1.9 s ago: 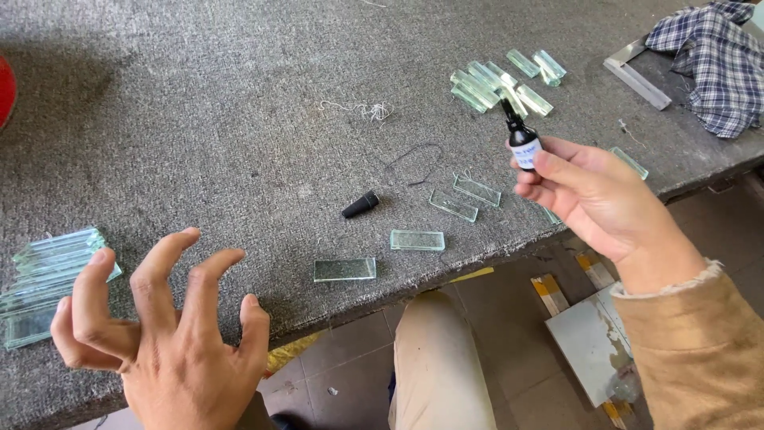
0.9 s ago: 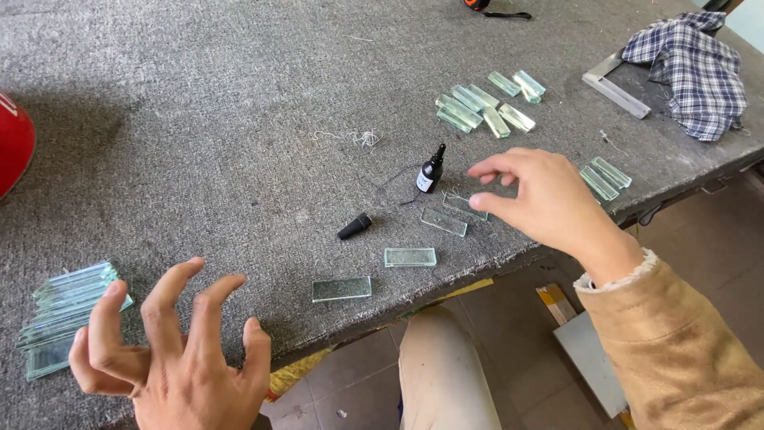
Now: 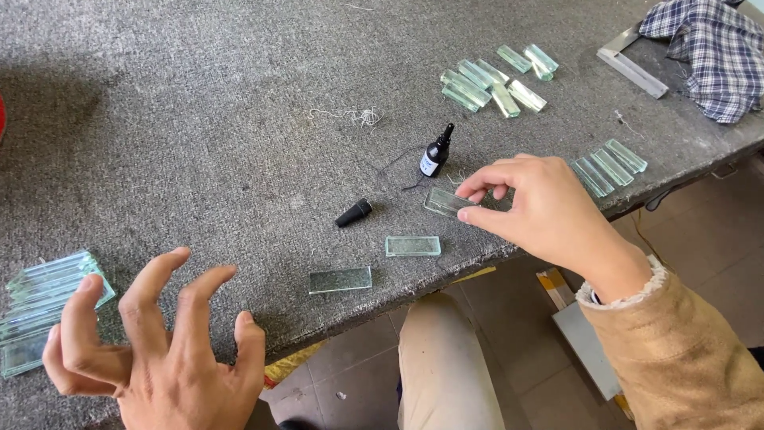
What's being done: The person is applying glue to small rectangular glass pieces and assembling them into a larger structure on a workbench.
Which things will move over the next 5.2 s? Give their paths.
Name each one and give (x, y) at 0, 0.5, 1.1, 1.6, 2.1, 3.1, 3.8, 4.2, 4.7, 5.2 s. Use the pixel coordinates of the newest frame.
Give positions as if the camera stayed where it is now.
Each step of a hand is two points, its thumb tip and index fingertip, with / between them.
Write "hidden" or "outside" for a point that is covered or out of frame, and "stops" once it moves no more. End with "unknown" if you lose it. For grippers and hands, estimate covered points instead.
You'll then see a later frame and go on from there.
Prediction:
small rectangular glass piece: (450, 203) (448, 203) (447, 207) (447, 207) (446, 207) (448, 207) (446, 208) (446, 208) (448, 207) (469, 224)
small rectangular glass piece: (448, 208) (448, 208) (448, 208) (448, 208) (448, 208) (448, 208) (448, 208) (448, 208) (451, 209) (472, 225)
left hand: (233, 316)/(228, 278) (235, 315)/(228, 278) (236, 317)/(229, 277) (233, 319)/(228, 278) (233, 320)/(228, 280) (234, 317)/(228, 284) (259, 304)/(250, 273) (413, 222)/(440, 182) (417, 211)/(439, 182) (429, 223)/(451, 201)
right hand: (463, 215)/(462, 204) (456, 215)/(455, 204) (454, 219)/(455, 207) (453, 221)/(455, 209) (452, 219)/(455, 211) (452, 219)/(457, 211) (500, 198)/(491, 188) (465, 239)/(468, 215) (465, 226)/(470, 220) (492, 243)/(497, 235)

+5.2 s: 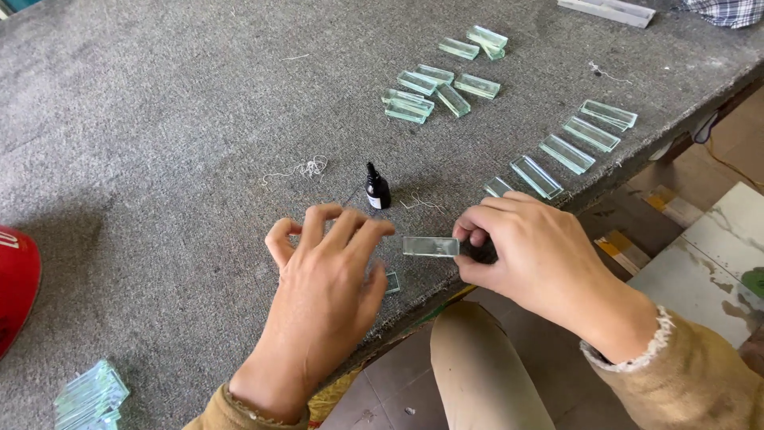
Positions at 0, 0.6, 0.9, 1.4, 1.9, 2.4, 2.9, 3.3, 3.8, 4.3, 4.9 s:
small rectangular glass piece: (431, 246) (454, 249) stops
small rectangular glass piece: (431, 248) (454, 251) stops
left hand: (375, 264)/(391, 236) (430, 264)/(442, 252) (438, 264)/(449, 241) (443, 260)/(450, 244) (443, 261)/(449, 242) (425, 268)/(431, 251) (419, 285)/(443, 257) (418, 285)/(443, 255) (412, 288)/(444, 253) (415, 282)/(445, 253) (419, 283)/(444, 256)
right hand: (464, 257)/(468, 247) (488, 265)/(489, 240) (483, 262)/(486, 250) (483, 257)/(484, 249) (483, 257)/(484, 249) (480, 265)/(475, 242) (472, 263)/(466, 250) stops

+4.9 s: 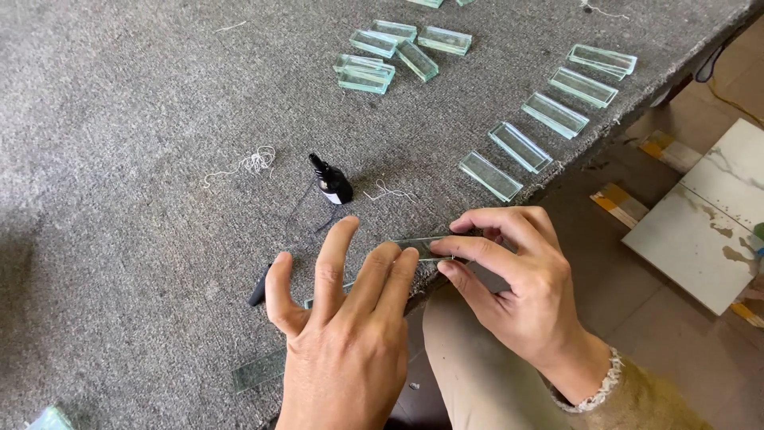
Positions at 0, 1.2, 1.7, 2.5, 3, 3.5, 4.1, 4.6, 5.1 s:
small rectangular glass piece: (420, 247) (423, 249) (424, 248) (416, 246) (418, 247) (422, 251) (427, 262) (431, 262) (289, 288)
small rectangular glass piece: (420, 250) (423, 251) (424, 251) (416, 249) (418, 250) (422, 254) (427, 264) (431, 265) (289, 290)
left hand: (378, 290)/(405, 253) (374, 312)/(407, 253) (371, 309)/(407, 253) (368, 272)/(381, 214) (396, 264)/(401, 239) (401, 260)/(402, 243) (417, 278)/(413, 252) (431, 281)/(423, 257) (294, 312)/(287, 285)
right hand: (443, 258)/(436, 244) (449, 259)/(469, 224) (449, 259)/(467, 221) (452, 255)/(457, 229) (449, 255)/(453, 232) (449, 260)/(454, 241) (449, 270)/(458, 253) (453, 272)/(460, 254) (458, 294)/(464, 241)

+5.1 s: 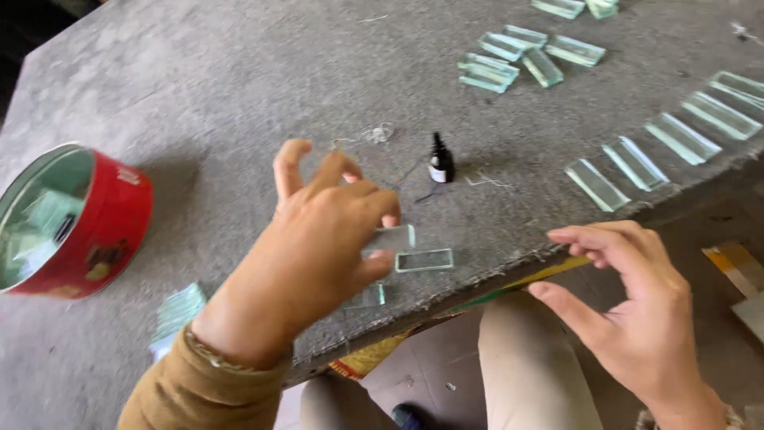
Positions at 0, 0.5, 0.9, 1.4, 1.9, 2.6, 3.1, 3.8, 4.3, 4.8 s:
small rectangular glass piece: (389, 238) (301, 275) (294, 278) stops
small rectangular glass piece: (389, 240) (302, 277) (295, 280) stops
left hand: (389, 259)/(389, 235) (300, 291)/(299, 270) (264, 296)/(237, 260) (262, 306)/(239, 275) (272, 303)/(241, 264) (277, 302)/(247, 265) (270, 300)/(236, 262) (271, 301)/(237, 261) (263, 302)/(222, 267) (272, 305)/(220, 265)
right hand: (538, 283)/(555, 237) (520, 290)/(529, 246) (494, 285)/(492, 246) (318, 283)/(287, 238) (319, 279)/(276, 224) (322, 277)/(276, 226) (324, 280)/(277, 227) (318, 280)/(273, 232) (318, 281)/(279, 227) (349, 293)/(320, 237)

